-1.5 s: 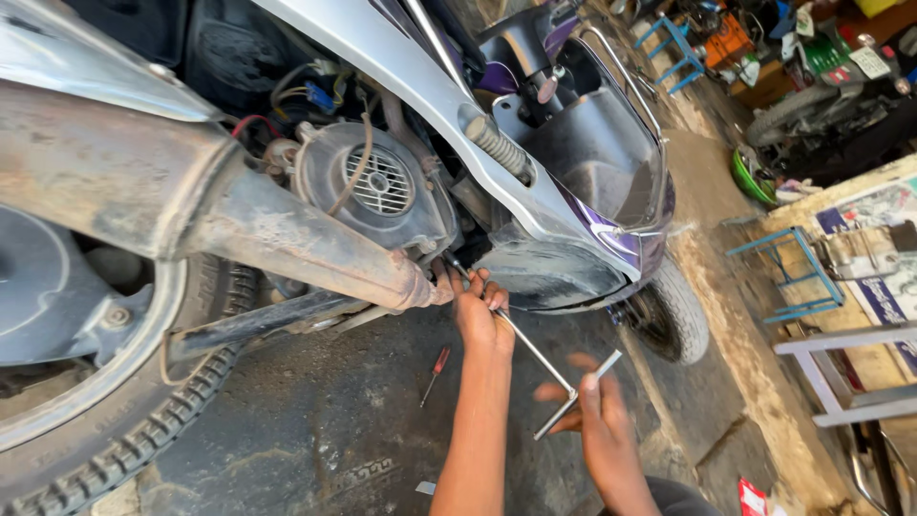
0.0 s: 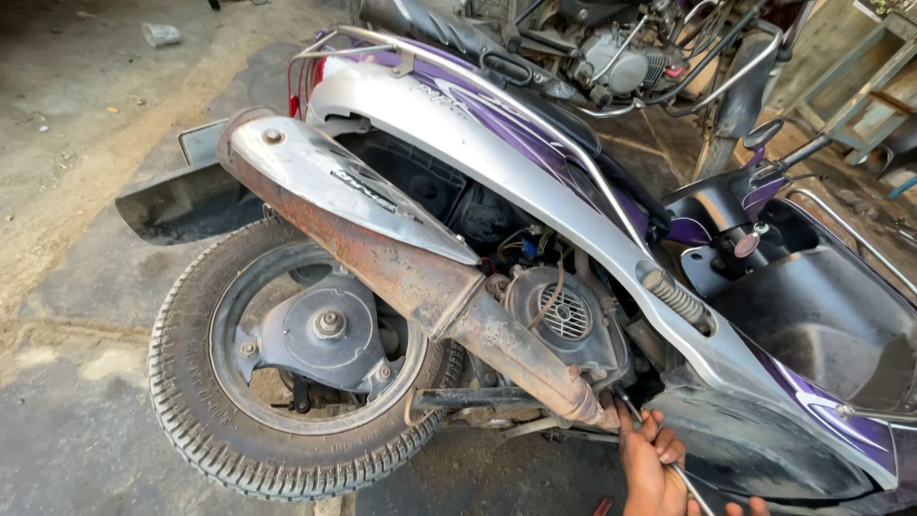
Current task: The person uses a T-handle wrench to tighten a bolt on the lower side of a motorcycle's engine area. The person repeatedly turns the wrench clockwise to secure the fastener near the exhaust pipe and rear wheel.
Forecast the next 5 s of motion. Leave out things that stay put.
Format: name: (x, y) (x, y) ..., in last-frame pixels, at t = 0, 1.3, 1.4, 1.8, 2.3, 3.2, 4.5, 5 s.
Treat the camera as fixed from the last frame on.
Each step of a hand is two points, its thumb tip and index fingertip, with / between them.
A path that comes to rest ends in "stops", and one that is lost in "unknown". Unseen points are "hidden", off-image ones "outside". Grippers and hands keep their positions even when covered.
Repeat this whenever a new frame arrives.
silver T-handle socket wrench: (682, 474) (662, 473) (662, 478) (658, 506) (638, 512) (653, 504) outside outside
left hand: (639, 388)/(626, 373) (638, 396)/(601, 380) (636, 399)/(608, 382) (634, 431)/(620, 398) (604, 425)/(604, 406) (613, 424)/(612, 412) (615, 413)/(607, 402) (605, 416)/(608, 411)

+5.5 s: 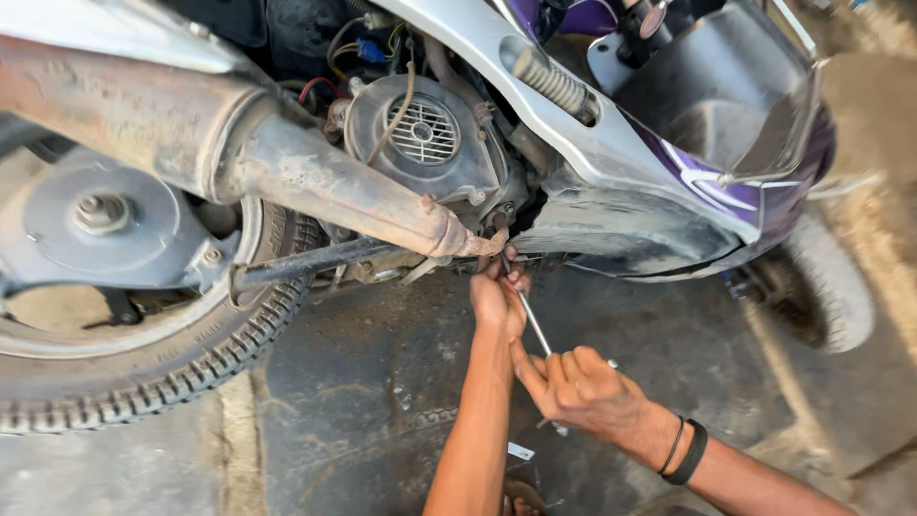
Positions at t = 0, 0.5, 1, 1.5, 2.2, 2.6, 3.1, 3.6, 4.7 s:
silver T-handle socket wrench: (534, 324) (535, 306) (542, 321) (518, 313) (538, 329) (550, 327) (538, 327) (526, 299) (530, 323)
left hand: (496, 245)/(496, 221) (457, 369)/(490, 341) (510, 343)/(534, 353) (666, 333)/(647, 311) (452, 372)/(482, 374) (472, 386)/(495, 383) (518, 339)/(521, 356) (640, 335)/(617, 327) (470, 369)/(499, 374)
right hand: (546, 358)/(523, 332) (536, 361)/(539, 329) (556, 402)/(529, 349) (501, 383)/(512, 335) (555, 395)/(548, 372) (560, 369)/(557, 352) (550, 396)/(534, 372) (507, 419)/(501, 379) (563, 369)/(589, 377)

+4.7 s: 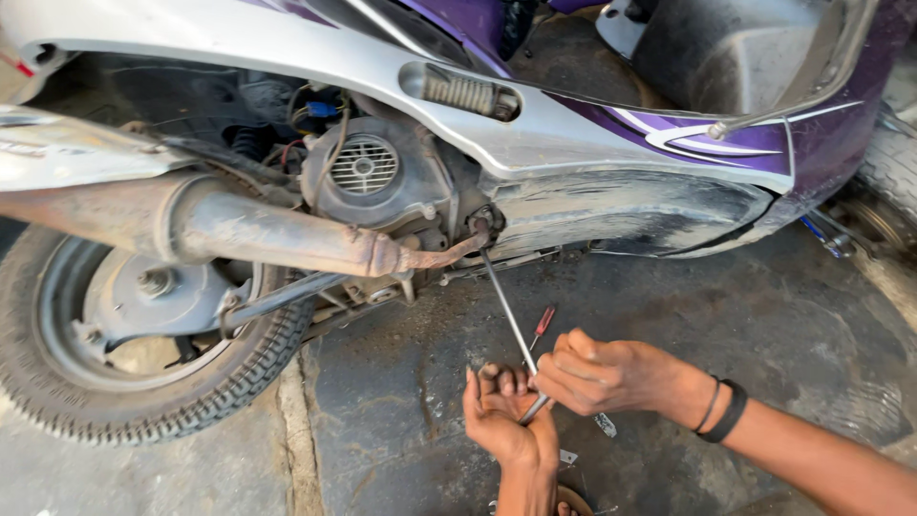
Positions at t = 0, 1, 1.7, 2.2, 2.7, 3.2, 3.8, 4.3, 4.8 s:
silver T-handle socket wrench: (513, 324) (505, 316) (508, 309) (509, 319) (522, 332) (519, 322) (510, 304) (508, 328) (530, 330)
left hand: (466, 375)/(493, 378) (516, 323)/(510, 340) (523, 332)/(514, 324) (476, 381)/(515, 357) (451, 377)/(484, 381) (476, 328)/(496, 348) (615, 330)/(598, 338) (484, 340)/(493, 346) (485, 371)/(512, 370)
right hand: (544, 368)/(575, 374) (522, 416)/(505, 391) (505, 389)/(523, 341) (540, 396)/(548, 376) (553, 376)/(581, 383) (545, 404)/(545, 359) (519, 413)/(517, 383) (512, 386)/(504, 381) (558, 372)/(582, 378)

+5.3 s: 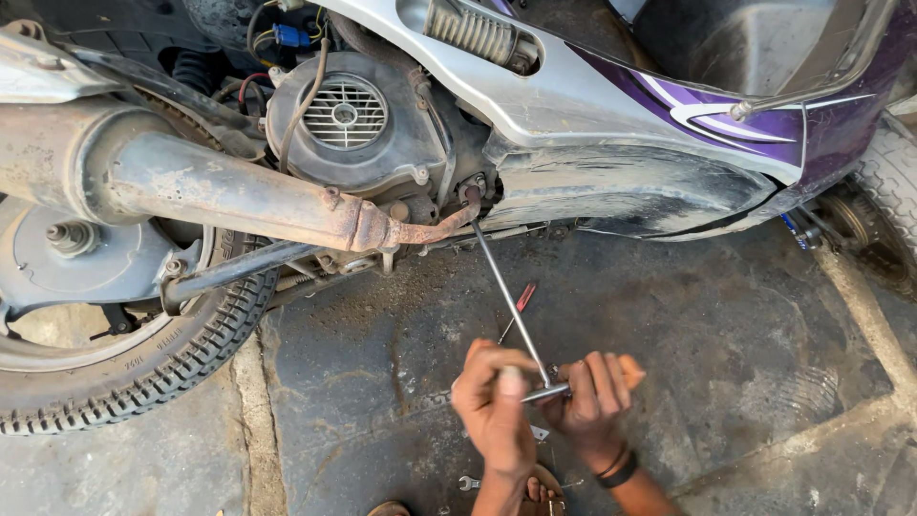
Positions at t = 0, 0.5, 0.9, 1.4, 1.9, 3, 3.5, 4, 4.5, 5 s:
silver T-handle socket wrench: (516, 314) (509, 294) (508, 301) (498, 304) (548, 294) (584, 262) (564, 274) (530, 273) (564, 267) (543, 265)
left hand: (507, 374)/(528, 372) (549, 319)/(537, 333) (663, 342)/(634, 332) (489, 310)/(506, 306) (484, 346)/(511, 338) (564, 258)/(572, 223) (539, 246)/(549, 217) (538, 268)/(544, 237) (548, 270)/(553, 233) (513, 399)/(551, 274)
right hand: (545, 378)/(569, 382) (542, 381)/(531, 354) (513, 364)/(519, 362) (536, 365)/(516, 349) (621, 343)/(586, 323) (693, 334)/(648, 311) (637, 335)/(594, 315) (586, 378)/(550, 330) (613, 342)/(573, 305) (569, 326)/(563, 288)

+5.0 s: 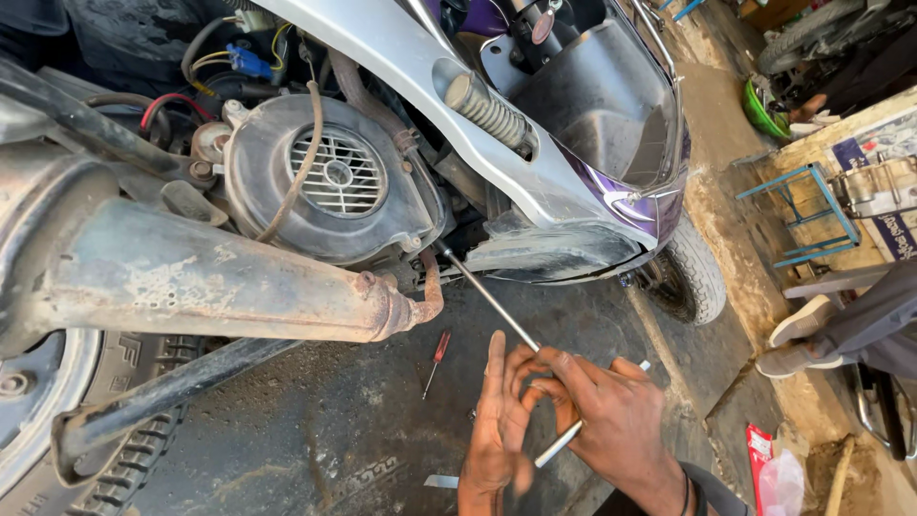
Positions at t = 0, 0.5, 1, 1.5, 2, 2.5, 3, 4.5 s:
left hand: (531, 471)/(507, 332) (586, 404)/(591, 357) (632, 389)/(601, 378) (535, 343)/(564, 338) (530, 351)/(549, 350) (523, 365)/(537, 357) (596, 463)/(531, 377) (515, 334)/(547, 326)
right hand: (546, 385)/(542, 351) (568, 414)/(575, 401) (577, 396)/(571, 373) (562, 384)/(590, 325) (570, 365)/(580, 361) (545, 377)/(569, 395) (558, 389)/(563, 377) (536, 365)/(539, 348)

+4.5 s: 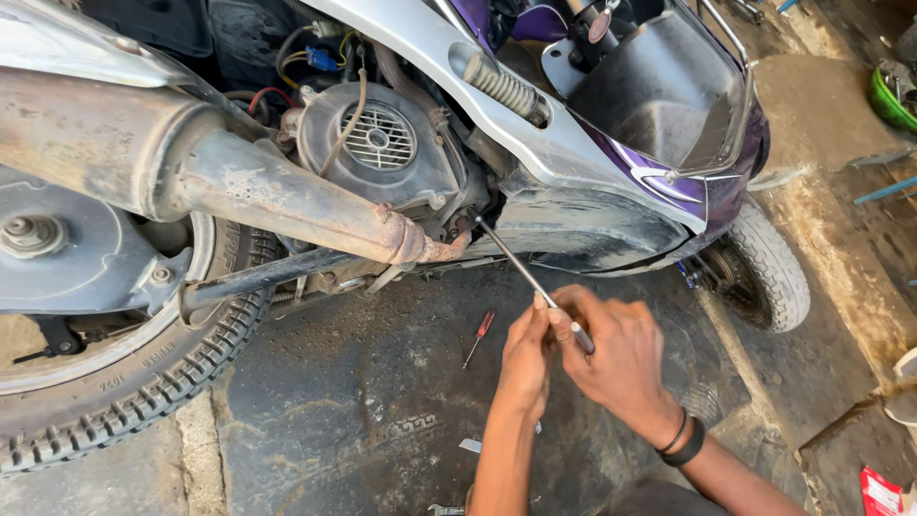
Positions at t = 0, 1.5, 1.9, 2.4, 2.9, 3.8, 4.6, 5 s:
left hand: (541, 297)/(574, 295) (529, 313)/(556, 322) (512, 331)/(530, 300) (493, 344)/(513, 355) (577, 289)/(577, 311) (688, 288)/(673, 284) (534, 306)/(555, 312) (541, 314)/(562, 324)
right hand: (552, 319)/(562, 310) (581, 358)/(608, 373) (572, 357)/(594, 357) (562, 362)/(600, 354) (568, 353)/(576, 329) (559, 320)/(572, 327) (586, 337)/(575, 334) (568, 368)/(592, 354)

